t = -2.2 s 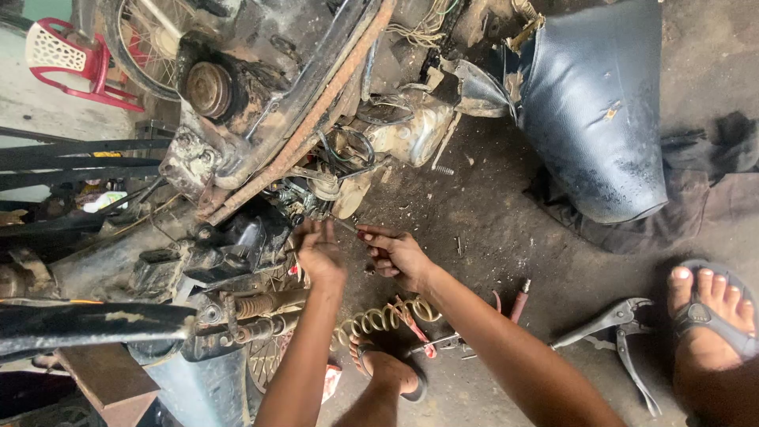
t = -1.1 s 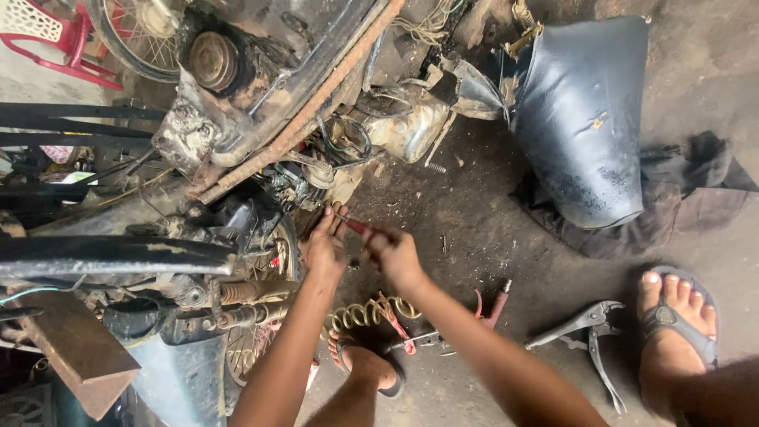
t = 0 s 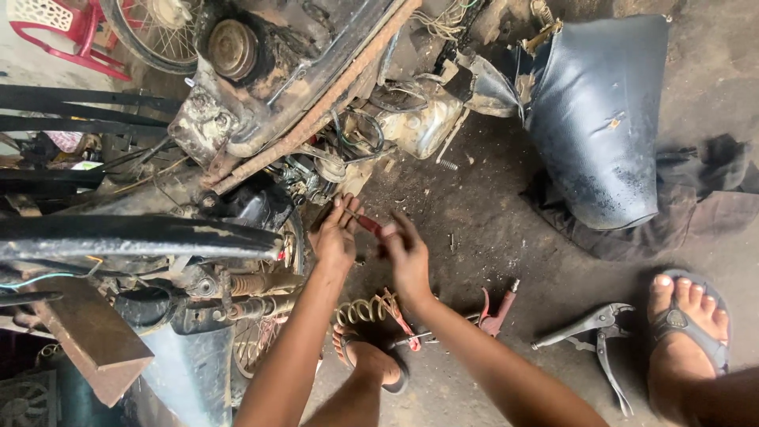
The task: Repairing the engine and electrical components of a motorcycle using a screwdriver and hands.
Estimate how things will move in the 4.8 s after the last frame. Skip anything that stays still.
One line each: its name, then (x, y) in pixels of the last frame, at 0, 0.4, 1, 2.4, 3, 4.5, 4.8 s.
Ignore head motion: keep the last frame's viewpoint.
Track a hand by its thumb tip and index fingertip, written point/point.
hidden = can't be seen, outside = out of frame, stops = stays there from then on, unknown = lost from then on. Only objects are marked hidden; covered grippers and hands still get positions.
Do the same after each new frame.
red-handled screwdriver: (368, 223) (368, 224) (365, 222) hidden hidden (387, 247) (386, 248)
left hand: (342, 202)/(343, 200) (337, 200)/(340, 194) (316, 199)/(328, 199) (317, 203)/(328, 207) (319, 203)/(329, 205) (348, 223)/(359, 230) (343, 218)/(354, 225)
right hand: (383, 227)/(387, 214) (383, 228)/(380, 233) (373, 227)/(368, 225) (339, 220)/(345, 215) (341, 220)/(345, 217) (366, 198)/(365, 207) (360, 201)/(360, 202)

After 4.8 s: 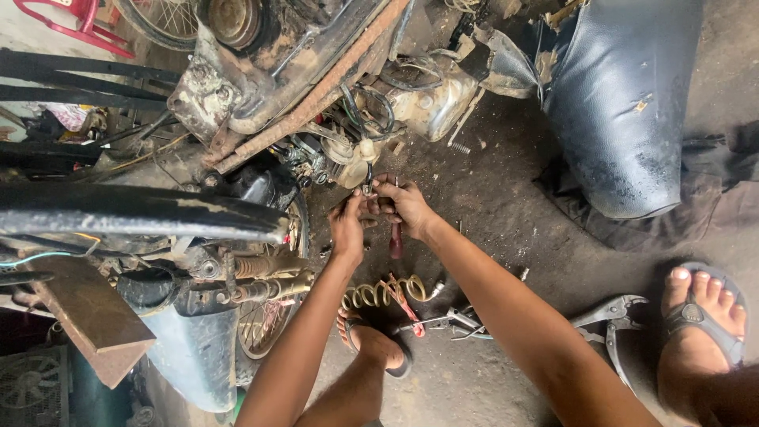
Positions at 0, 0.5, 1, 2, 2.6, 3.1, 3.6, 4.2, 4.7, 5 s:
red-handled screwdriver: (396, 232) (394, 189) (418, 231) (539, 214) stops
small metal wrench: hidden hidden hidden hidden hidden hidden hidden (352, 183) (328, 186) (341, 189)
left hand: (353, 201)/(364, 208) (351, 199)/(360, 204) (369, 191)/(378, 198) (382, 272)/(379, 265) (374, 289)/(370, 283) (378, 286)/(375, 277) (348, 244)/(344, 229) (344, 259)/(340, 236) (341, 279)/(336, 254) (344, 281)/(338, 258)
right hand: (372, 183)/(371, 184) (377, 189)/(374, 182) (383, 193)/(384, 188) (448, 268)/(452, 277) (457, 308)/(464, 311) (468, 322)/(468, 319) (418, 264)/(425, 267) (354, 198)/(361, 203) (320, 203)/(330, 206) (335, 195)/(342, 207)

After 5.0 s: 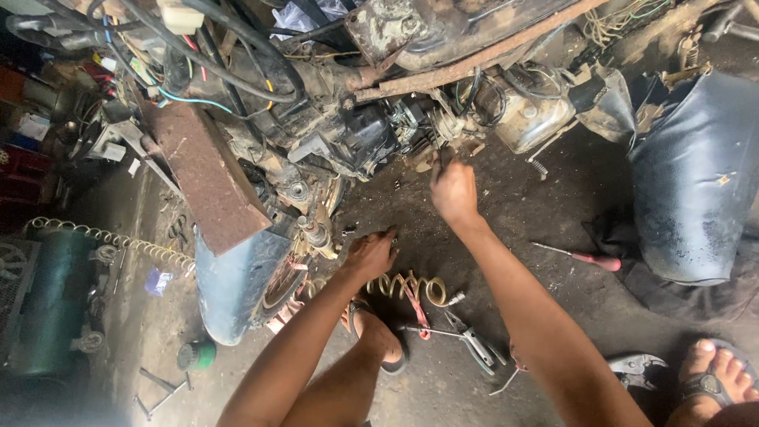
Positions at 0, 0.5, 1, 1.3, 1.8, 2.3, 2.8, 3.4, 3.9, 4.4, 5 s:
small metal wrench: (438, 164) (437, 162) (437, 161) (437, 160) (435, 159) (446, 151) (433, 151) (436, 168) (432, 156) (444, 160) (452, 161)
left hand: (398, 254)/(396, 232) (408, 220)/(413, 204) (417, 134)/(418, 126) (410, 139)/(426, 113) (425, 141)/(418, 129) (427, 139)/(423, 130) (409, 131)/(409, 133) (411, 135)/(410, 132) (416, 132)/(413, 126) (415, 134)/(411, 133) (412, 127)/(412, 129)
right hand: (432, 167)/(430, 182) (437, 174)/(441, 177) (429, 164)/(436, 175) (432, 164)/(440, 179) (436, 172)/(439, 184) (447, 153)/(442, 158) (446, 158)/(452, 161) (444, 177)/(442, 185) (437, 162)/(438, 177) (450, 182)/(447, 190) (450, 175)/(452, 182)

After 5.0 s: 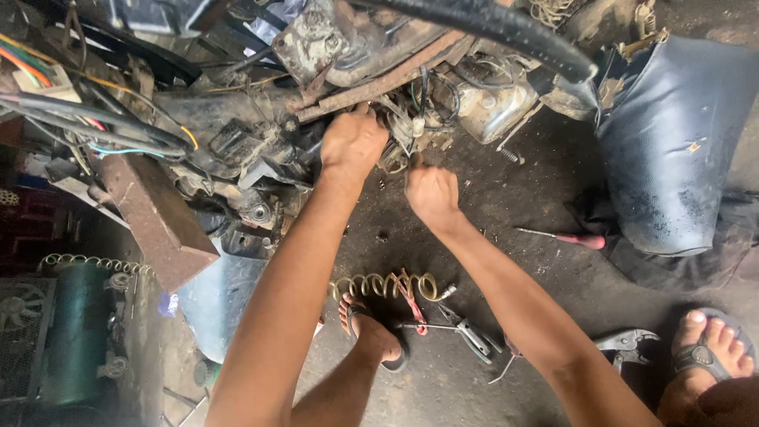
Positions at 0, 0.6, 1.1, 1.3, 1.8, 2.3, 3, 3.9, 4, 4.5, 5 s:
small metal wrench: (412, 163) (411, 160) (447, 164) (452, 162) (458, 169) (438, 177) (424, 198) (379, 165) (374, 165) (372, 151) (372, 157)
left hand: (367, 135)/(368, 135) (368, 141)/(369, 140) (390, 142)/(387, 156) (390, 126)/(394, 139) (360, 104)/(373, 127) (396, 116)/(397, 132) (376, 141)/(385, 146) (375, 142)/(384, 144) (372, 141)/(380, 143) (367, 139)/(375, 132) (366, 140)/(373, 132)
right hand: (411, 177)/(415, 183) (411, 171)/(416, 174) (447, 185)/(450, 200) (453, 183)/(452, 194) (459, 186)/(451, 196) (446, 197)/(446, 208) (421, 212)/(428, 216) (373, 171)/(389, 173) (371, 172)/(381, 163) (362, 165)/(377, 167) (367, 164)/(377, 158)

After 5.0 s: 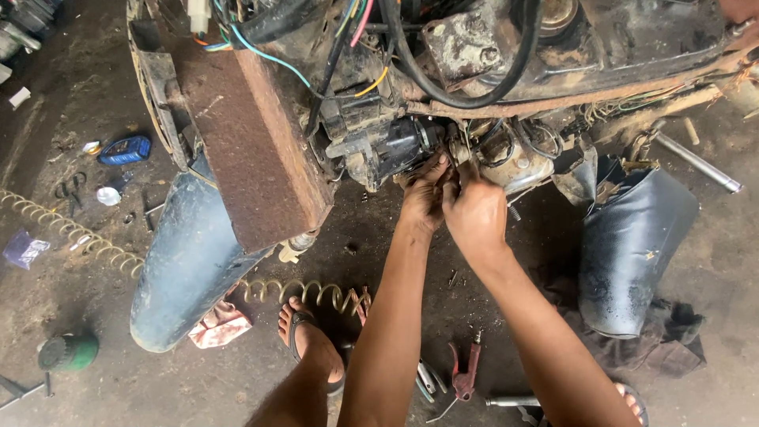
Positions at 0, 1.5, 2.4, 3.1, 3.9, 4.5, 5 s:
small metal wrench: (454, 176) (451, 181) (453, 184) (449, 178) (452, 186) (450, 167) (442, 185)
right hand: (448, 181)/(457, 179) (451, 194)/(457, 207) (465, 210)/(462, 218) (456, 195)/(459, 208) (466, 207)/(466, 218) (453, 178)/(463, 193) (442, 213)/(447, 213)

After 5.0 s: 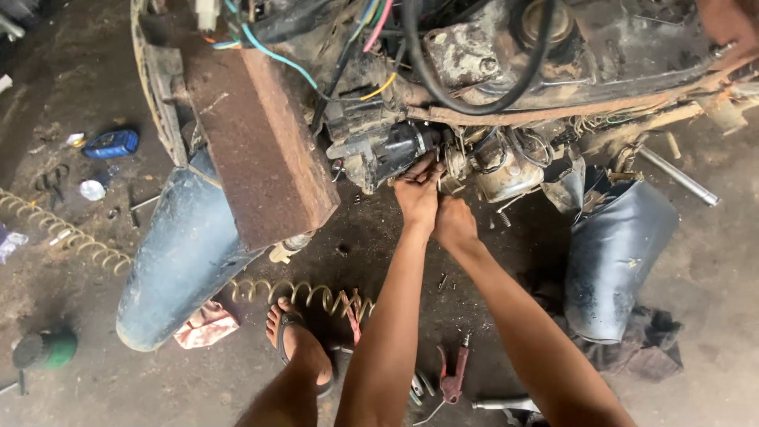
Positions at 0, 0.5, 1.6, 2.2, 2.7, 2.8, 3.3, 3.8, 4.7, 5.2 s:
small metal wrench: (440, 190) (452, 181) (451, 194) (453, 191) (451, 196) (448, 193) (448, 173) (443, 192) (446, 188) hidden
left hand: (444, 168)/(433, 157) (448, 155)/(440, 157) (449, 168)/(437, 162) (446, 163)/(434, 155) (443, 168)/(425, 176) (444, 166)/(435, 170) (442, 153)/(441, 157) (446, 165)/(435, 156) (446, 166)/(434, 157) (444, 137)/(435, 151)
right hand: (439, 217)/(444, 217) (452, 195)/(458, 208) (450, 212)/(458, 229) (457, 212)/(460, 218) (455, 221)/(459, 235) (452, 212)/(459, 229) (449, 187)/(456, 201) (444, 214)/(444, 220) (450, 218)/(454, 220) (442, 243)/(453, 246)

